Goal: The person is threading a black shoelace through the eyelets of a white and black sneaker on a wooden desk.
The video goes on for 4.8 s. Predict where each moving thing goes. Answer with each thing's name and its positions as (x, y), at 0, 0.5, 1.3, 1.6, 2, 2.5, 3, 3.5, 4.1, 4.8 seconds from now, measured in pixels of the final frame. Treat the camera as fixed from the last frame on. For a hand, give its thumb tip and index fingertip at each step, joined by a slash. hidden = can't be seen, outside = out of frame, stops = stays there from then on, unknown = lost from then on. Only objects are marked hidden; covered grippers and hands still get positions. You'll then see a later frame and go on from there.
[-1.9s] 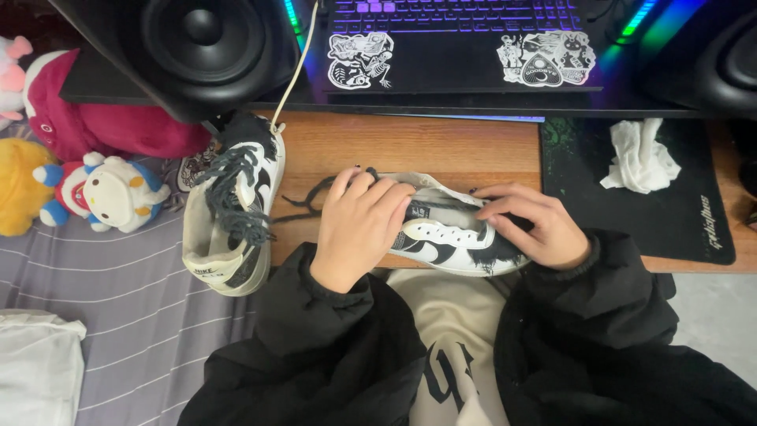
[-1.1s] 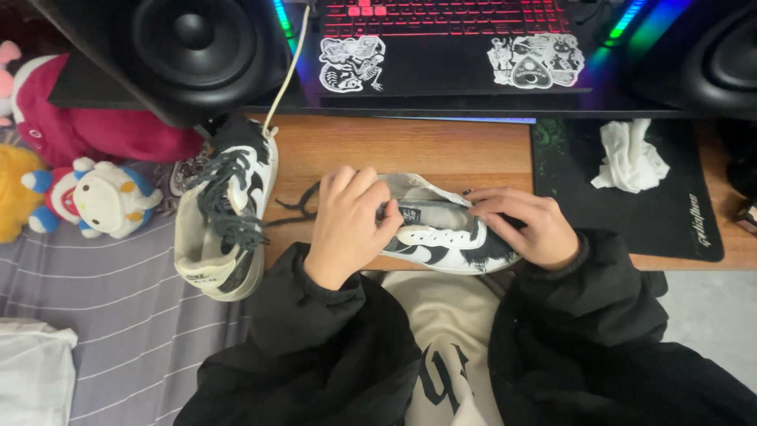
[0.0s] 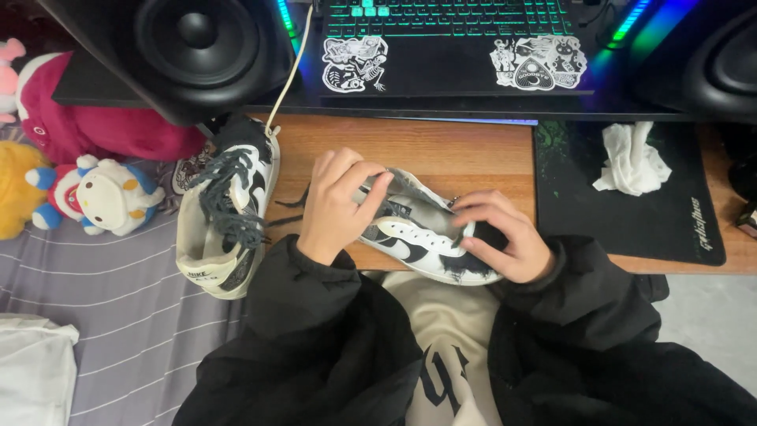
partly laced white and black sneaker: (418, 227) (393, 212) stops
black shoelace: (298, 206) (399, 199) (422, 229) (431, 209) (417, 226) (415, 227) (452, 248) (483, 222) stops
left hand: (389, 176)/(382, 175) (370, 186)/(393, 180) (415, 235)/(415, 219) (345, 220)/(344, 203) (184, 176)/(175, 178) (140, 207)/(193, 225) (468, 353)/(474, 337) (398, 194)/(415, 191) (422, 212)/(425, 209) (400, 202)/(420, 196)
right hand: (462, 241)/(455, 224) (401, 250)/(407, 193) (436, 234)/(442, 241) (631, 151)/(595, 137) (717, 139)/(716, 120) (582, 157)/(603, 132) (429, 234)/(407, 228) (532, 134)/(504, 167) (511, 157)/(487, 145) (496, 168)/(480, 182)

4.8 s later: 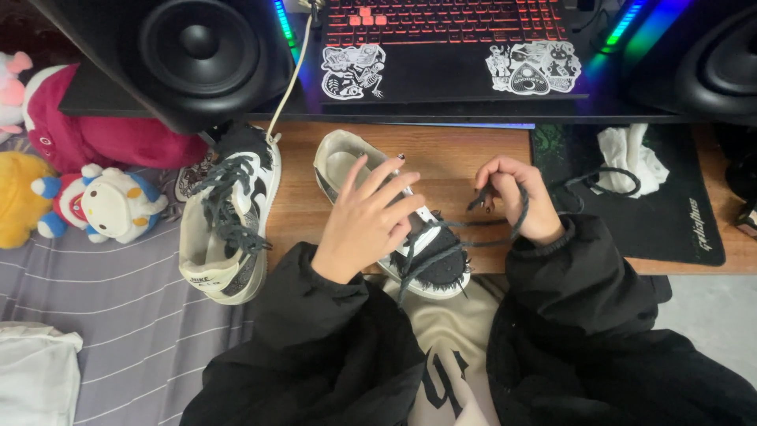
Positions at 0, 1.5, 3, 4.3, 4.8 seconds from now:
black shoelace: (483, 226) (473, 220) (465, 222) stops
left hand: (402, 209)/(421, 202) (416, 196)/(418, 195) (418, 199)/(421, 194) (414, 207)/(403, 212) (402, 207)/(388, 217)
right hand: (496, 174)/(480, 187) (447, 191)/(454, 183) (430, 203)/(429, 195) (421, 209)/(417, 201) (484, 156)/(462, 163)

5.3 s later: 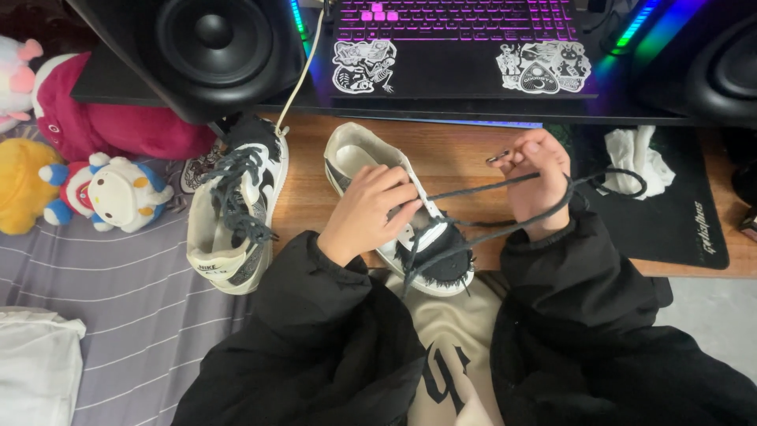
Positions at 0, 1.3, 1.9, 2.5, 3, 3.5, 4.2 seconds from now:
black shoelace: (479, 222) (480, 224) (453, 233) (427, 210) (426, 204) (434, 210) (425, 207)
left hand: (419, 201)/(411, 206) (403, 190)/(391, 203) (412, 212)/(402, 193) (332, 197)/(328, 203) (321, 159)/(336, 154) (418, 208)/(402, 198) (338, 162)/(333, 166)
right hand: (527, 147)/(516, 145) (516, 150)/(510, 146) (456, 230)/(407, 202) (459, 218)/(412, 195) (435, 218)/(411, 195) (451, 219)/(413, 194) (450, 219)/(415, 192)

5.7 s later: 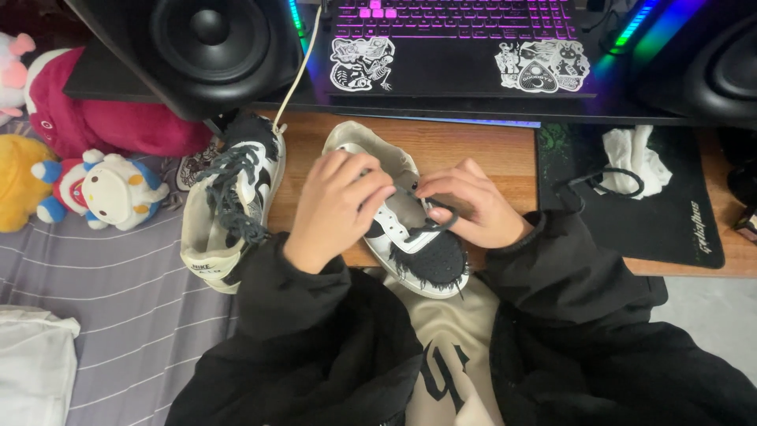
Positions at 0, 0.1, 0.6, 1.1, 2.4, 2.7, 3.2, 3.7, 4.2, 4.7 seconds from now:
black shoelace: (427, 217) (424, 216) (419, 211) (421, 220) (462, 222) (467, 221) (475, 224) (462, 249) (465, 220) (461, 214)
left hand: (390, 188)/(387, 186) (377, 180)/(370, 179) (343, 167)/(335, 168) (415, 200)/(406, 186) (423, 206)/(407, 205) (398, 201)/(399, 180) (400, 191)/(404, 188) (459, 271)/(455, 264) (401, 195)/(405, 190) (413, 205)/(401, 200)
right hand: (427, 213)/(418, 194) (425, 212)/(421, 197) (430, 210)/(429, 207) (442, 204)/(422, 193) (559, 188)/(558, 163) (586, 176)/(587, 148) (605, 160)/(604, 145) (474, 262)/(462, 251) (640, 231)/(638, 231) (584, 158)/(596, 137)

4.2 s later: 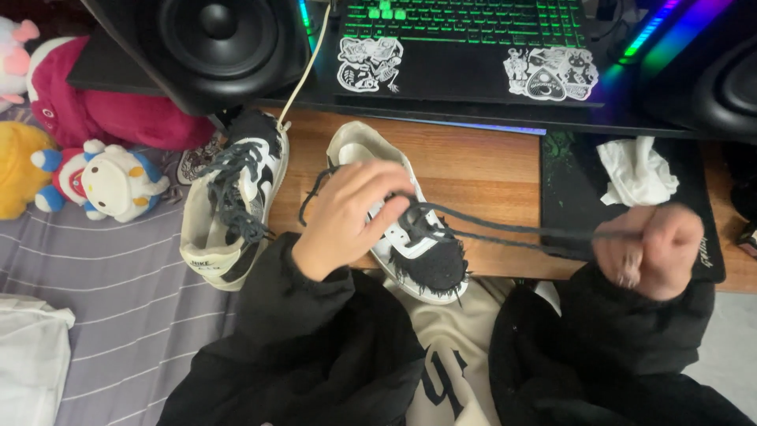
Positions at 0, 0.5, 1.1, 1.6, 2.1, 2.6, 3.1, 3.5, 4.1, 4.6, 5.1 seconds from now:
black shoelace: (475, 230) (468, 221) (450, 222) (449, 216) (432, 228) (422, 216) (422, 216) (426, 214) (418, 221) (412, 215) (411, 214)
left hand: (406, 197)/(410, 192) (417, 207)/(405, 202) (417, 208)/(413, 205) (392, 228)/(396, 209) (390, 229)/(386, 216) (391, 225)/(377, 228) (385, 227)/(383, 228) (385, 229)/(385, 224) (390, 232)/(383, 224) (392, 232)/(380, 212) (390, 247)/(375, 216)
right hand: (647, 243)/(645, 243) (591, 166)/(603, 146) (441, 232)/(439, 225) (455, 216)/(446, 207) (418, 244)/(417, 244) (404, 235)/(396, 234) (402, 234)/(398, 231) (398, 239)/(397, 244) (389, 254)/(397, 209) (401, 221)/(395, 221) (395, 221)/(400, 219)

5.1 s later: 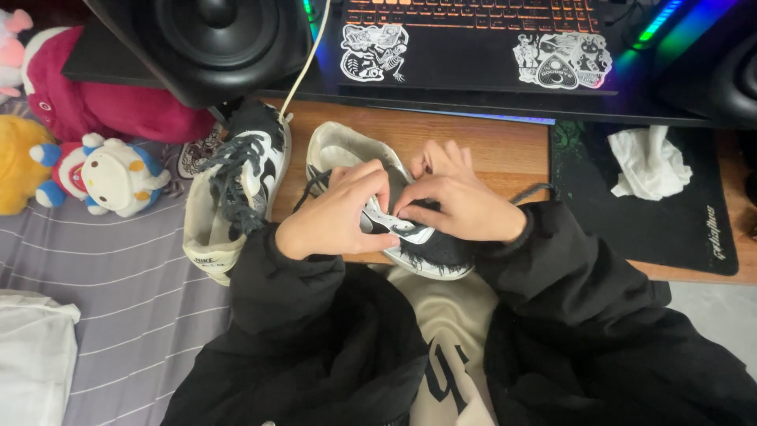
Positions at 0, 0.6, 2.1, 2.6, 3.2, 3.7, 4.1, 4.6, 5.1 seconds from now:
black shoelace: (416, 209) (433, 196) (410, 219) (429, 207) (444, 183) (431, 203) (425, 206) (428, 199) (440, 197)
left hand: (394, 242)/(379, 211) (398, 240)/(374, 212) (390, 232)/(386, 210) (407, 231)/(385, 209) (405, 233)/(383, 212) (399, 236)/(384, 212) (403, 241)/(386, 214) (408, 244)/(386, 213) (403, 236)/(384, 212)
right hand: (400, 216)/(404, 213) (529, 105)/(526, 101) (414, 223)/(422, 220) (442, 187)/(454, 184) (513, 121)/(521, 121) (432, 205)/(422, 189) (425, 206)/(426, 200) (430, 191)/(430, 184) (449, 204)/(444, 174)

